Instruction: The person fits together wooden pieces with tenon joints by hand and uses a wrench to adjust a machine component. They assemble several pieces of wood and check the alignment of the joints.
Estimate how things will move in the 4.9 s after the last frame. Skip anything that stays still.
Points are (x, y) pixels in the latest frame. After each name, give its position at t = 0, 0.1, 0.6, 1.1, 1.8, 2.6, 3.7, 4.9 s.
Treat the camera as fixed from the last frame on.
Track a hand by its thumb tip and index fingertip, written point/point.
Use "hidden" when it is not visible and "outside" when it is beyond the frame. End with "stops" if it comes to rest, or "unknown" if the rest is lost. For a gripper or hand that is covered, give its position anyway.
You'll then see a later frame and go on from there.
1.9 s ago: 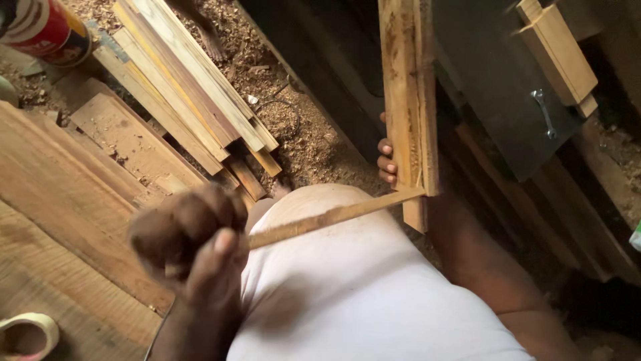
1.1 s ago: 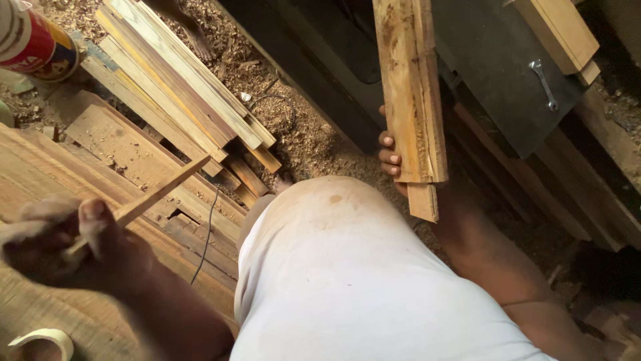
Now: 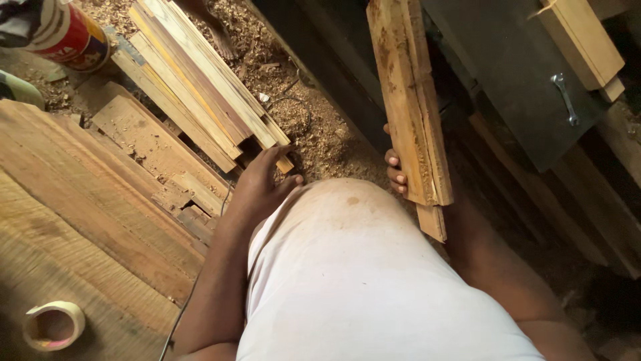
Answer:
long grooved wooden rail with tenon: (410, 103) (406, 102) (397, 102) (395, 104) (378, 94) (255, 36) outside outside
small silver wrench: (566, 99) (566, 99) (566, 99) (566, 99) (566, 99) (530, 82) (390, 160) (395, 149)
left hand: (304, 181)/(288, 147) (305, 182)/(290, 148) (306, 182)/(292, 150) (306, 183)/(293, 151) (338, 174)/(330, 131) (272, 68)/(259, 49) (381, 135)/(409, 99) (379, 128)/(411, 104)
right hand: (439, 138)/(387, 129) (437, 137)/(385, 129) (430, 139)/(383, 132) (428, 140)/(381, 133) (416, 123)/(388, 120) (520, 92)/(546, 76) (381, 168)/(378, 160) (374, 160)/(389, 144)

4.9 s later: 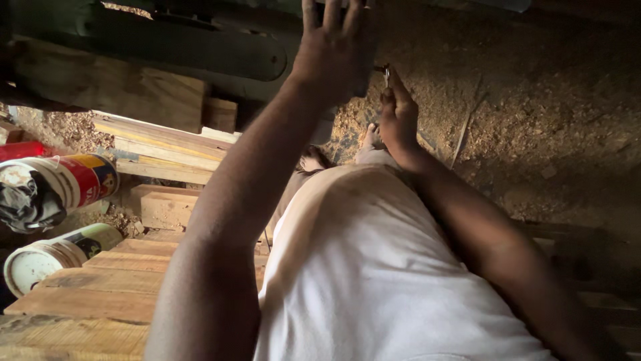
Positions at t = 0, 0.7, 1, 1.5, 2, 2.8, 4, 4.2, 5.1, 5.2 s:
small silver wrench: (388, 83) (394, 80) (392, 98) (429, 60) outside outside stops
short tan wooden piece with tenons: outside outside outside outside outside outside (225, 67) (210, 73) hidden hidden
left hand: (361, 70)/(372, 18) (355, 82)/(375, 12) (362, 69)/(370, 14) (379, 66)/(379, 3) (359, 117)/(331, 92) (440, 59)/outside (327, 73)/(261, 57) (319, 70)/(246, 56) (232, 187)/(220, 174) (260, 214)/(246, 205)
right hand: (388, 94)/(390, 67) (392, 86)/(397, 60) (392, 85)/(386, 72) (430, 65)/(424, 70) outside outside (305, 54)/(257, 34) (293, 70)/(244, 38) unknown

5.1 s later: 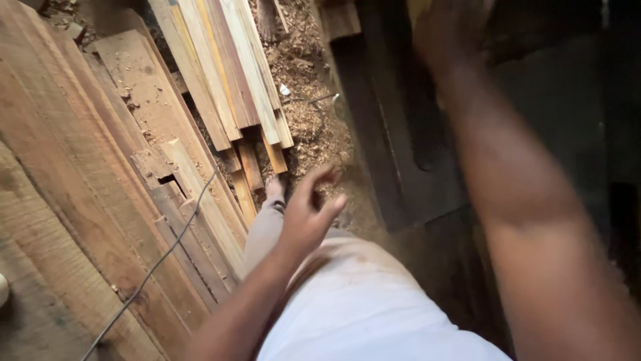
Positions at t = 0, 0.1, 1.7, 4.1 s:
left hand: (346, 201)/(333, 167) (313, 228)/(300, 198) (450, 233)/(438, 171) (261, 239)/(254, 235)

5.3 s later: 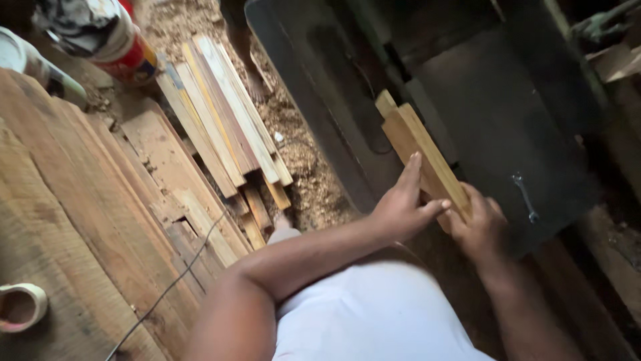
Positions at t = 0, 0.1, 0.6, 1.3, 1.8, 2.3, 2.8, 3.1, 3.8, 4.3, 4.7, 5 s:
short golden wooden piece with tenons: (427, 163) (421, 160) (393, 114) hidden hidden hidden hidden hidden hidden hidden hidden hidden
left hand: (445, 206)/(412, 151) (446, 200)/(411, 151) (431, 150)/(386, 106) (260, 205)/(258, 192) (230, 196)/(229, 187) (363, 195)/(362, 183) (333, 204)/(333, 195) (321, 208)/(320, 198) (370, 215)/(363, 189) (379, 220)/(376, 196) stops
right hand: (449, 210)/(464, 185) (445, 206)/(457, 182) (406, 162)/(415, 130) (334, 24)/outside (298, 217)/(284, 201) (424, 241)/(422, 225) (412, 230)/(408, 213) (399, 213)/(407, 182) (388, 210)/(392, 205) (392, 208)/(391, 204) stops

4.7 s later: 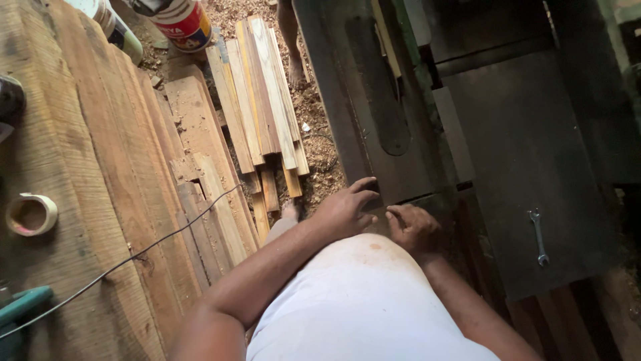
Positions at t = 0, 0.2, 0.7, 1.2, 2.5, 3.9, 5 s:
left hand: (370, 222)/(375, 196) (373, 221)/(375, 195) (371, 223)/(376, 200) (360, 217)/(368, 196) (308, 145)/(314, 139) (304, 139)/(309, 130) (349, 200)/(356, 179)
right hand: (390, 214)/(391, 208) (390, 215)/(392, 209) (391, 216)/(393, 211) (392, 216)/(395, 212) (399, 209)/(405, 217) (381, 212)/(384, 197) (406, 195)/(424, 158)

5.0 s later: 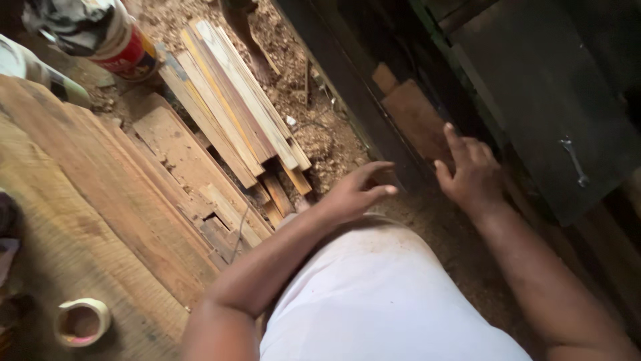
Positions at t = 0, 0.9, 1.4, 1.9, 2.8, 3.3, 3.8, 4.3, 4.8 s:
dark reddish wooden piece with tenons: (426, 128) (413, 76) (352, 19) (249, 21) hidden hidden hidden hidden hidden
brown tenoned wooden piece with pale edge: hidden hidden hidden hidden (305, 11) (332, 58) (393, 167) (445, 143) (423, 112)
left hand: (392, 194)/(388, 168) (452, 120)/(409, 86) (335, 157)/(334, 139) (261, 213)/(258, 202) (373, 162)/(372, 146) (330, 182)/(328, 168) (387, 164)/(381, 132) (450, 172)/(415, 124) (468, 157)/(422, 108)
right hand: (440, 165)/(450, 125) (419, 113)/(426, 79) (362, 49)/(364, 3) (246, 57)/(240, 25) (419, 179)/(416, 157) (366, 100)/(368, 57) (461, 156)/(442, 139) (468, 186)/(487, 154) (455, 158)/(463, 129)

